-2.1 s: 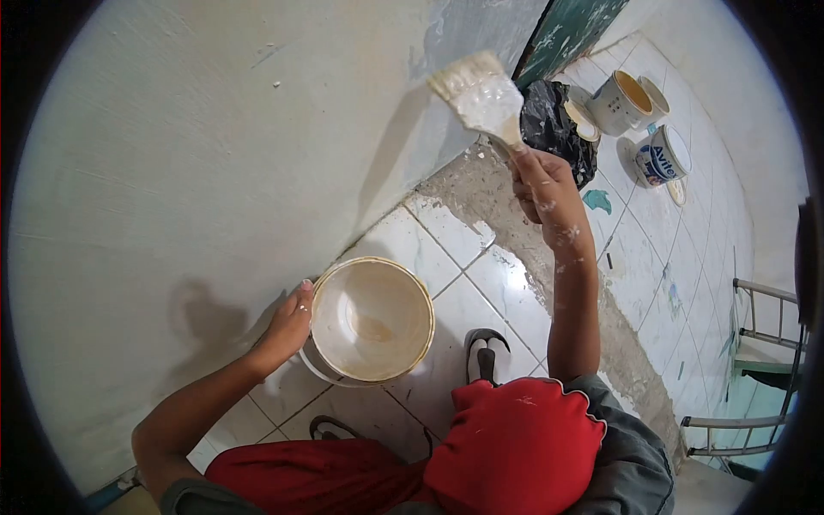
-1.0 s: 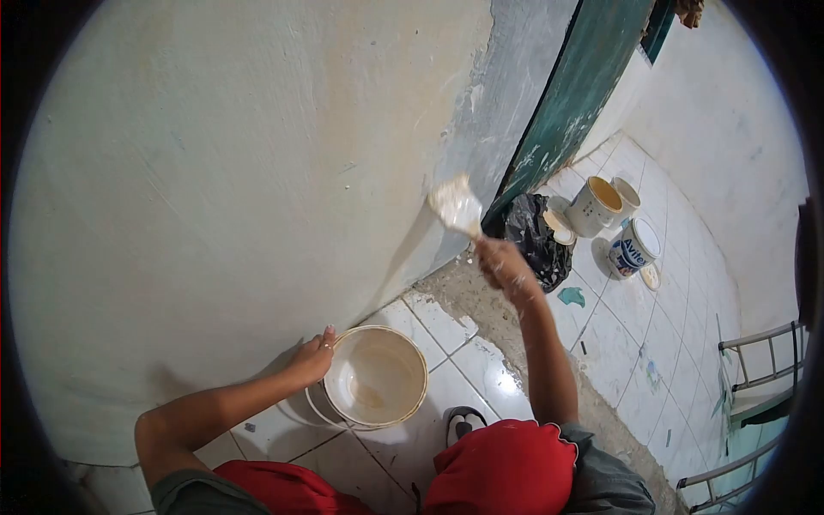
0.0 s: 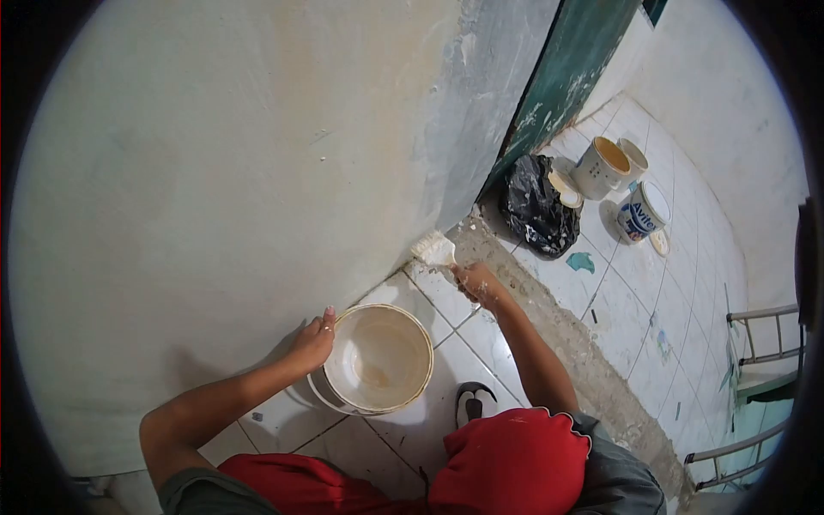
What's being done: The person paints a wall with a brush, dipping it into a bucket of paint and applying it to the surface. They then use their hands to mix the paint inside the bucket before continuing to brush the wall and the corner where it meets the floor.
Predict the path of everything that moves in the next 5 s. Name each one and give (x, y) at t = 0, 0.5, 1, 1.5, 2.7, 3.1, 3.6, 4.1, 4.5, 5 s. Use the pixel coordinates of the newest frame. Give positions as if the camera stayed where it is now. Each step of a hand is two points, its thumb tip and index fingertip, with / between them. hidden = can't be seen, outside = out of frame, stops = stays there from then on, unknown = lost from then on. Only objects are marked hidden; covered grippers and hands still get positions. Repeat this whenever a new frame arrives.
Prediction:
wide paint brush: (436, 252) (494, 143) (452, 236) (464, 213) (466, 232) (499, 165) (486, 209) (490, 203) (508, 166) (438, 255)
left hand: (331, 310)/(325, 325) (334, 304)/(334, 322) (332, 305)/(332, 330) (334, 302)/(334, 335) (331, 306)/(337, 337) (324, 306)/(335, 332) (326, 305)/(339, 337) (326, 294)/(347, 332) (332, 291)/(351, 332) (337, 304)/(351, 336)
right hand: (454, 262)/(461, 280) (518, 182)/(514, 202) (467, 248)/(473, 268) (481, 234)/(481, 252) (480, 241)/(487, 254) (521, 194)/(521, 210) (503, 221)/(509, 235) (503, 218)/(508, 234) (523, 187)/(528, 209) (455, 265)/(463, 283)

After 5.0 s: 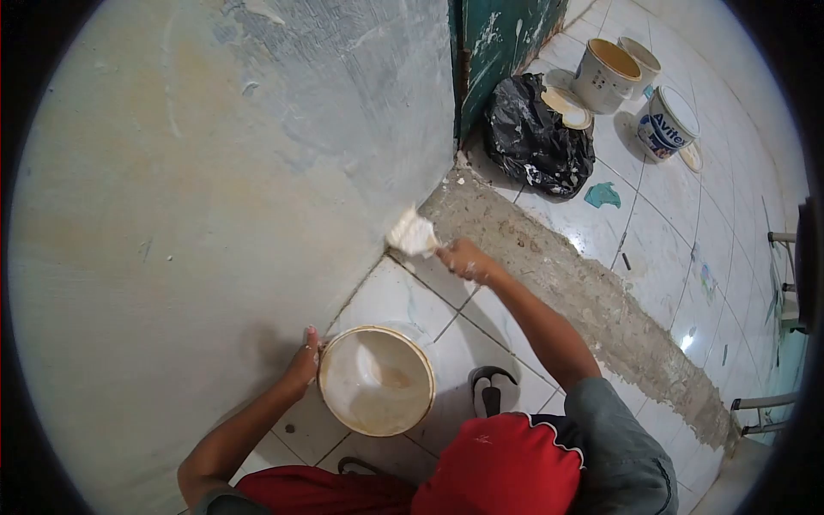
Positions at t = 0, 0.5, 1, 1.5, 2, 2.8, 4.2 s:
wide paint brush: (415, 236) (371, 128) (398, 205) (369, 223) (268, 7) (399, 51) (433, 171)
white paint bucket with handle: (376, 380) (384, 383) (381, 381) (383, 379) (383, 380) (384, 380) (392, 375)
left hand: (310, 328)/(340, 349) (313, 337)/(343, 358) (308, 342)/(341, 356) (304, 343)/(335, 353) (300, 346)/(336, 360) (303, 344)/(339, 359) (307, 332)/(345, 349)
right hand: (437, 244)/(453, 261) (422, 176)/(447, 214) (424, 221)/(449, 242) (399, 245)/(424, 272) (367, 62)/(406, 134) (456, 86)/(477, 128) (464, 183)/(478, 205)

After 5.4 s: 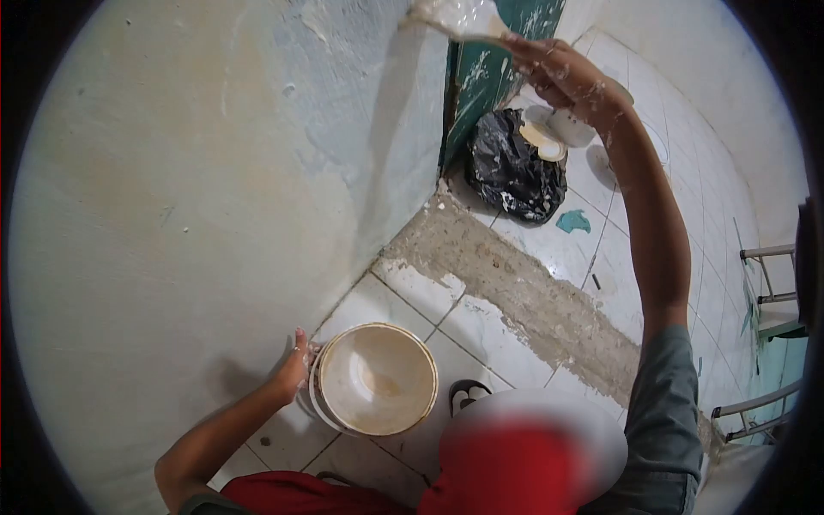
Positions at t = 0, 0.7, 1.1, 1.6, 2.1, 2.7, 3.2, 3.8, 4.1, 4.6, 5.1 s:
wide paint brush: (462, 17) (443, 154) (419, 167) (408, 139) (379, 271) (381, 196) (426, 201) (430, 212) (437, 159) (430, 217) (419, 77)
left hand: (300, 327)/(332, 350) (297, 324)/(331, 350) (295, 326)/(327, 351) (290, 340)/(326, 366) (300, 359)/(336, 385) (286, 354)/(329, 387) (279, 359)/(319, 401) (281, 348)/(313, 402) (278, 349)/(311, 404) (270, 340)/(315, 397) (265, 340)/(326, 388)
right hand: (507, 55)/(516, 82) (465, 173)/(478, 198) (441, 196)/(451, 218) (440, 168)/(452, 199) (399, 280)/(416, 297) (408, 222)/(424, 247) (445, 206)/(463, 225) (444, 218)/(453, 237) (457, 175)/(469, 201) (439, 228)/(450, 247) (462, 122)/(475, 165)

